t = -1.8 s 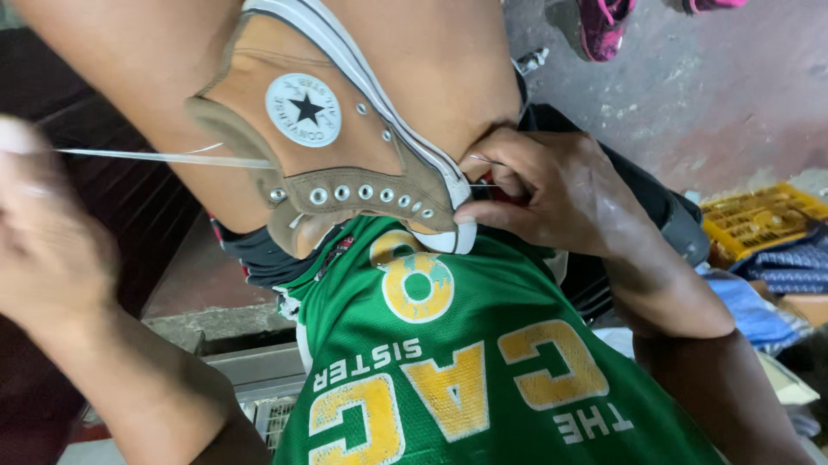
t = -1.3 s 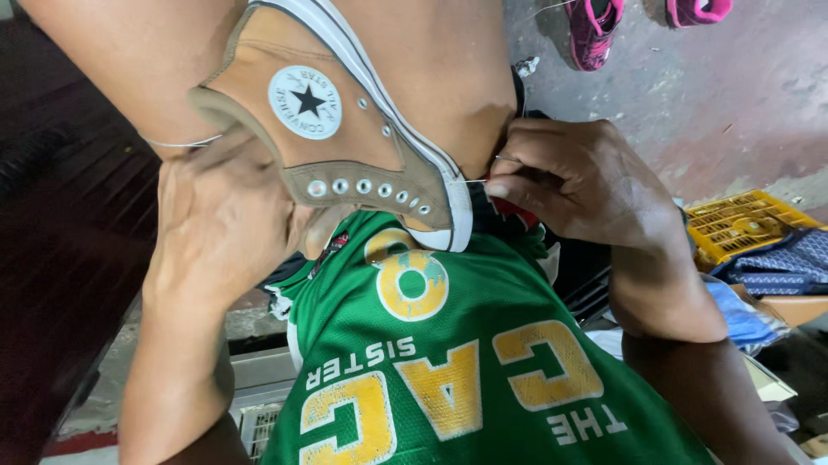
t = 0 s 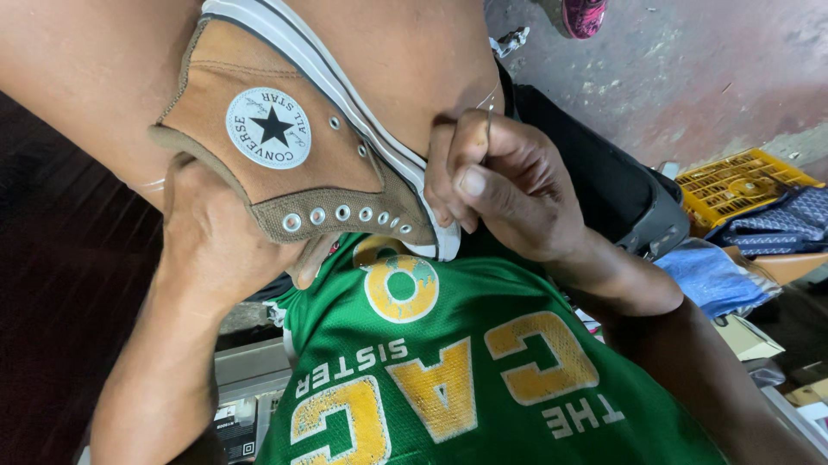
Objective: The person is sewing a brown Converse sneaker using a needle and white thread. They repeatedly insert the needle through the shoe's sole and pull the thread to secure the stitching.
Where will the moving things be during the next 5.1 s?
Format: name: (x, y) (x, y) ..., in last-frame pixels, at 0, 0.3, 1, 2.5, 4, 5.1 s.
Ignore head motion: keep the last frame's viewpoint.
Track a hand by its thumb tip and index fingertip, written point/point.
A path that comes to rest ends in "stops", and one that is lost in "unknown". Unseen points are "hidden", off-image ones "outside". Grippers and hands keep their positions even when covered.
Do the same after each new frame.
brown Converse high-top sneaker: (310, 147) (318, 152) (328, 160) (301, 156) (334, 148) (348, 136)
wooden-handled stitching awl: (486, 152) (452, 125) (507, 77) (452, 198) (460, 175) (470, 168)
white sewing thread: (484, 103) (482, 87) (459, 132) (477, 129) (477, 129) (293, 224)
left hand: (338, 196)/(320, 172) (335, 209)/(324, 176) (321, 274)/(325, 237) (340, 225)/(348, 214) (383, 208)/(388, 200) (235, 243)/(242, 225)
right hand: (474, 176)/(479, 199) (416, 157)/(455, 186) (567, 86)/(504, 101) (472, 210)/(440, 183) (510, 209)/(463, 167) (488, 180)/(481, 167)

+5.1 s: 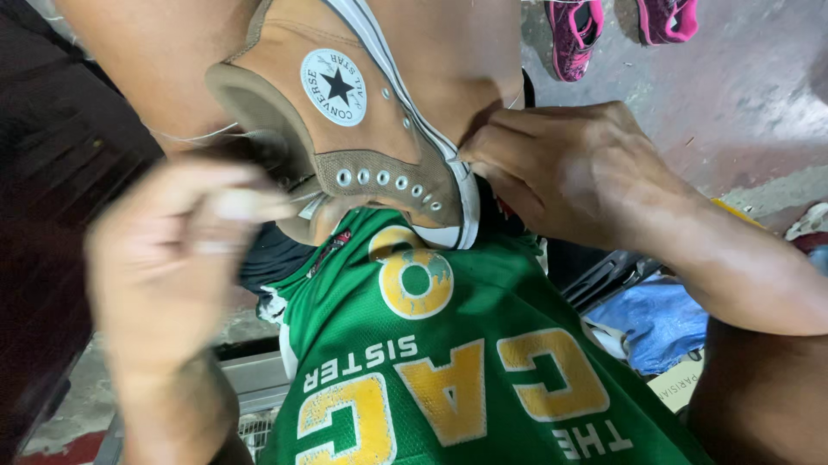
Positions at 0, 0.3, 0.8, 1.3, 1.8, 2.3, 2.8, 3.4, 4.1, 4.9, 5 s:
brown Converse high-top sneaker: (358, 124) (365, 124) (363, 123) (350, 119) (341, 123) (337, 126) (345, 123) (350, 117) (361, 110) (351, 113) (350, 116)
wooden-handled stitching awl: (476, 163) (499, 157) (496, 156) (469, 162) (461, 157) (458, 158) (457, 151) (491, 154) (523, 182) (514, 180) (547, 179)
white sewing thread: (300, 196) (217, 151) (235, 206) (194, 131) (226, 127) (227, 137) (220, 137) (485, 126) (485, 126) (461, 163) (467, 175)
left hand: (235, 218)/(243, 203) (77, 183)/(53, 174) (189, 219)/(192, 211) (356, 168)/(346, 145) (360, 176)/(358, 146) (362, 180)/(359, 158) (364, 174)/(365, 164) (334, 195)/(331, 225) (465, 169)/(458, 136) (440, 182)/(444, 144) (447, 174)/(443, 136)
right hand: (493, 176)/(487, 162) (493, 161)/(485, 148) (491, 168)/(477, 145) (479, 166)/(471, 155) (473, 163)/(470, 153) (472, 174)/(461, 157) (456, 157)/(485, 147) (514, 168)/(497, 141) (491, 154)/(487, 208) (504, 158)/(514, 194) (532, 166)/(521, 190)

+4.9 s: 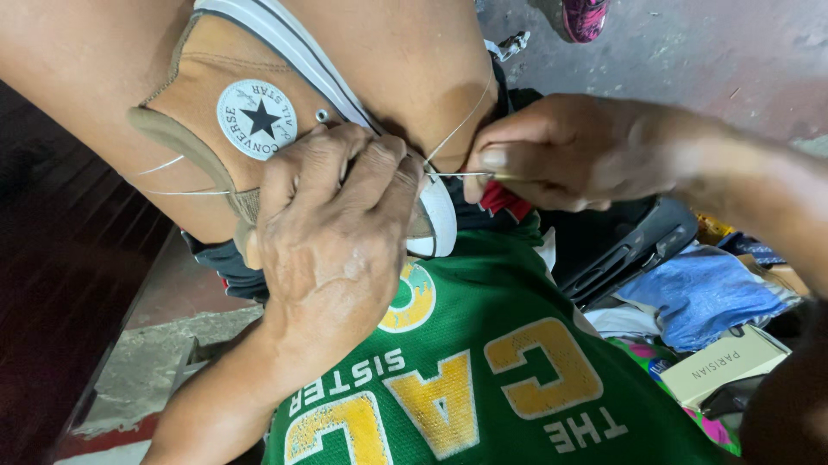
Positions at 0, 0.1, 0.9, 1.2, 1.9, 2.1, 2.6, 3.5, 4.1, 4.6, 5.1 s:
brown Converse high-top sneaker: (298, 139) (297, 143) (311, 141) (313, 139) (318, 140) (316, 140) (317, 142) (327, 152) (320, 154) stops
wooden-handled stitching awl: (505, 177) (543, 171) (536, 169) (533, 173) (510, 172) (510, 169) (513, 175) (487, 171) (475, 156) (476, 145) (470, 145)
white sewing thread: (442, 165) (454, 176) (461, 167) (464, 171) (465, 148) (460, 150) (465, 152) (453, 168) (437, 163) (429, 157) (427, 158)
left hand: (407, 199)/(406, 158) (413, 190)/(403, 150) (445, 198)/(456, 159) (450, 181)/(450, 155) (439, 179)/(427, 155) (432, 171)/(423, 144) (443, 178)/(437, 159) (418, 178)/(411, 167) (417, 174)/(414, 155) (415, 168)/(414, 149) (414, 167)/(421, 145)
right hand: (489, 155)/(507, 191) (525, 159)/(518, 184) (553, 175)/(527, 171) (549, 178)/(530, 182) (529, 192)/(527, 173) (523, 186)/(531, 169) (527, 189)/(534, 176) (491, 178)/(461, 192) (428, 176)/(451, 163) (431, 173)/(445, 162) (423, 165)/(447, 165)

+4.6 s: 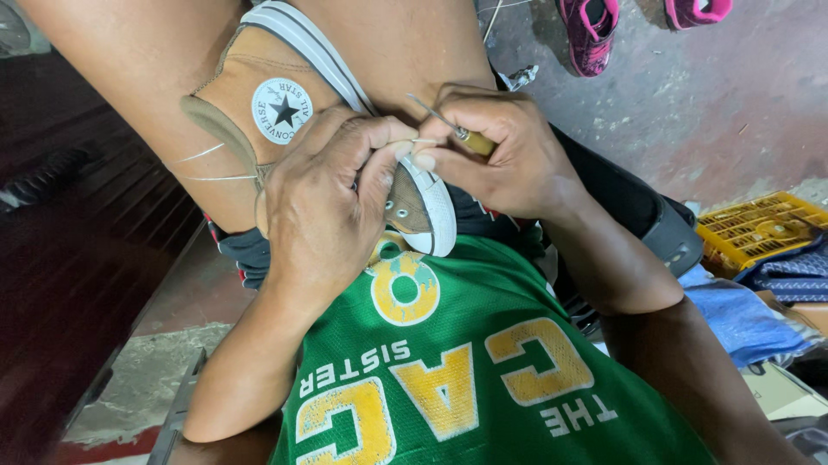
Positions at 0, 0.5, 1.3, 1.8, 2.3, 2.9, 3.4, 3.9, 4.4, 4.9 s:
brown Converse high-top sneaker: (316, 134) (316, 134) (306, 152) (310, 157) (312, 139) (299, 123) (291, 110) (286, 101) (304, 118) (306, 124)
wooden-handled stitching awl: (462, 133) (455, 132) (468, 140) (469, 169) (524, 166) (516, 115) (492, 133) (469, 150) (447, 167) (454, 168)
white sewing thread: (417, 141) (414, 140) (426, 153) (426, 143) (460, 189) (438, 143) (449, 130) (453, 115) (447, 166) (137, 152)
left hand: (401, 147)/(399, 128) (399, 143)/(403, 122) (398, 185)/(391, 175) (378, 186)/(380, 173) (410, 192)/(420, 130) (473, 225)/(396, 34) (472, 204)/(387, 14) (398, 210)/(390, 129) (275, 177)/(224, 212) (73, 159)/(53, 171)
right hand: (421, 159)/(434, 149) (414, 151)/(435, 150) (433, 161)/(447, 160) (437, 188)/(453, 162) (506, 192)/(514, 195) (479, 115)/(492, 106) (794, 72)/(784, 61) (484, 157)/(456, 112) (397, 208)/(409, 125) (397, 201)/(409, 126)

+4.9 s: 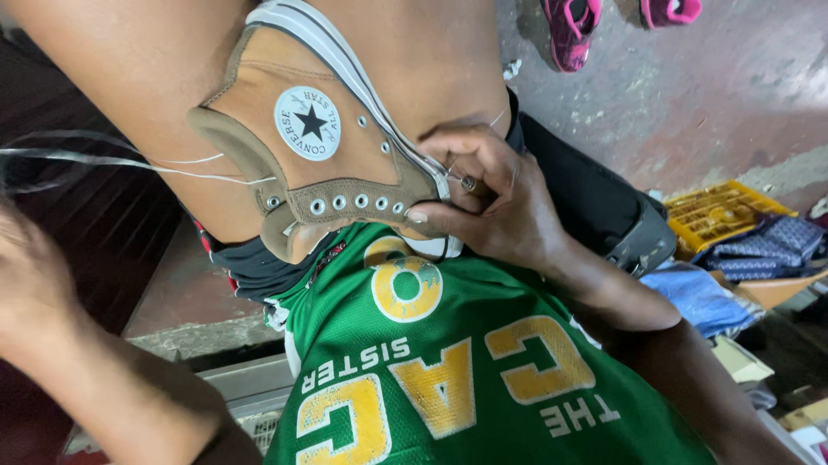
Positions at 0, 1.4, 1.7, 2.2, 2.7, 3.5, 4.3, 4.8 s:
brown Converse high-top sneaker: (336, 145) (339, 133) (331, 125) (318, 115) (351, 154) (351, 154) (343, 152) (305, 153)
wooden-handled stitching awl: (470, 183) (545, 115) (481, 124) outside (575, 57) (553, 193) (575, 149) (483, 204)
white sewing thread: (149, 165) (211, 138) (512, 36) outside (489, 106) (544, 193) (529, 168) (529, 168)
left hand: (85, 175)/(64, 187) (336, 199)/(326, 176) (347, 188)/(329, 167) (325, 184)/(312, 160) (278, 244)/(260, 223) (492, 240)/(515, 200) (378, 216)/(378, 174) (327, 209)/(331, 186)
right hand: (415, 213)/(428, 144) (543, 112)/(530, 142) (466, 139)/(479, 176) outside/(395, 43) outside/(552, 21) (543, 216)/(512, 200) (556, 139)/(538, 142) (471, 208)/(449, 178)

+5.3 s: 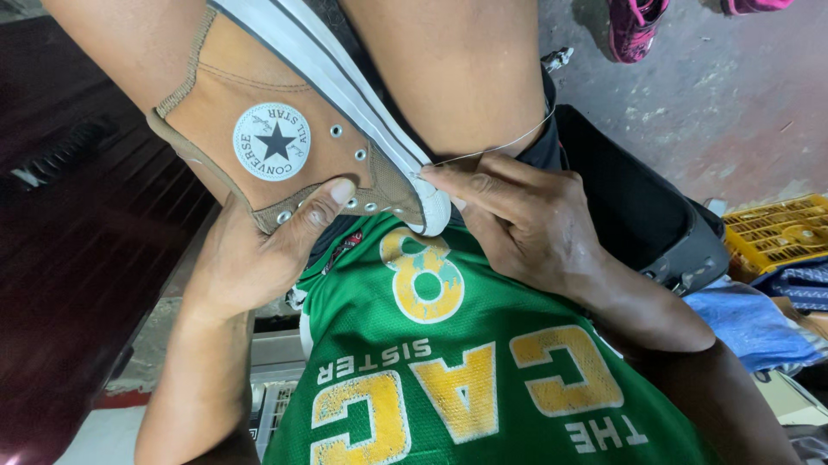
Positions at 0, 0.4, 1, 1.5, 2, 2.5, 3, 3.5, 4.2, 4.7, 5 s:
brown Converse high-top sneaker: (313, 134) (315, 136) (337, 123) (366, 135) (378, 126) (395, 118) (389, 120) (364, 118) (357, 128) (365, 114) (370, 111)
wooden-handled stitching awl: (463, 189) (459, 190) (457, 155) (479, 158) (500, 161) (519, 155) (522, 160) (471, 163) (471, 155) (471, 149) (471, 146)
white sewing thread: (498, 147) (498, 147) (498, 147) (498, 147) (294, 166) (225, 137) (269, 200) (260, 175) (251, 150) (240, 137) (235, 137)
left hand: (342, 193)/(343, 169) (341, 192)/(342, 168) (367, 178)/(368, 150) (385, 173)/(392, 156) (305, 203)/(259, 137) (15, 140)/(11, 123) (231, 194)/(211, 193) (369, 167)/(353, 151) (385, 172)/(373, 142) (390, 162)/(382, 123) (391, 165)/(381, 121)
right hand: (463, 197)/(432, 168) (470, 200)/(432, 165) (478, 199)/(443, 158) (454, 185)/(439, 165) (477, 166)/(479, 157) (487, 170)/(490, 158) (481, 167)/(480, 154) (472, 167)/(471, 158) (458, 169)/(460, 161) (471, 161)/(471, 156) (463, 164)/(519, 161)

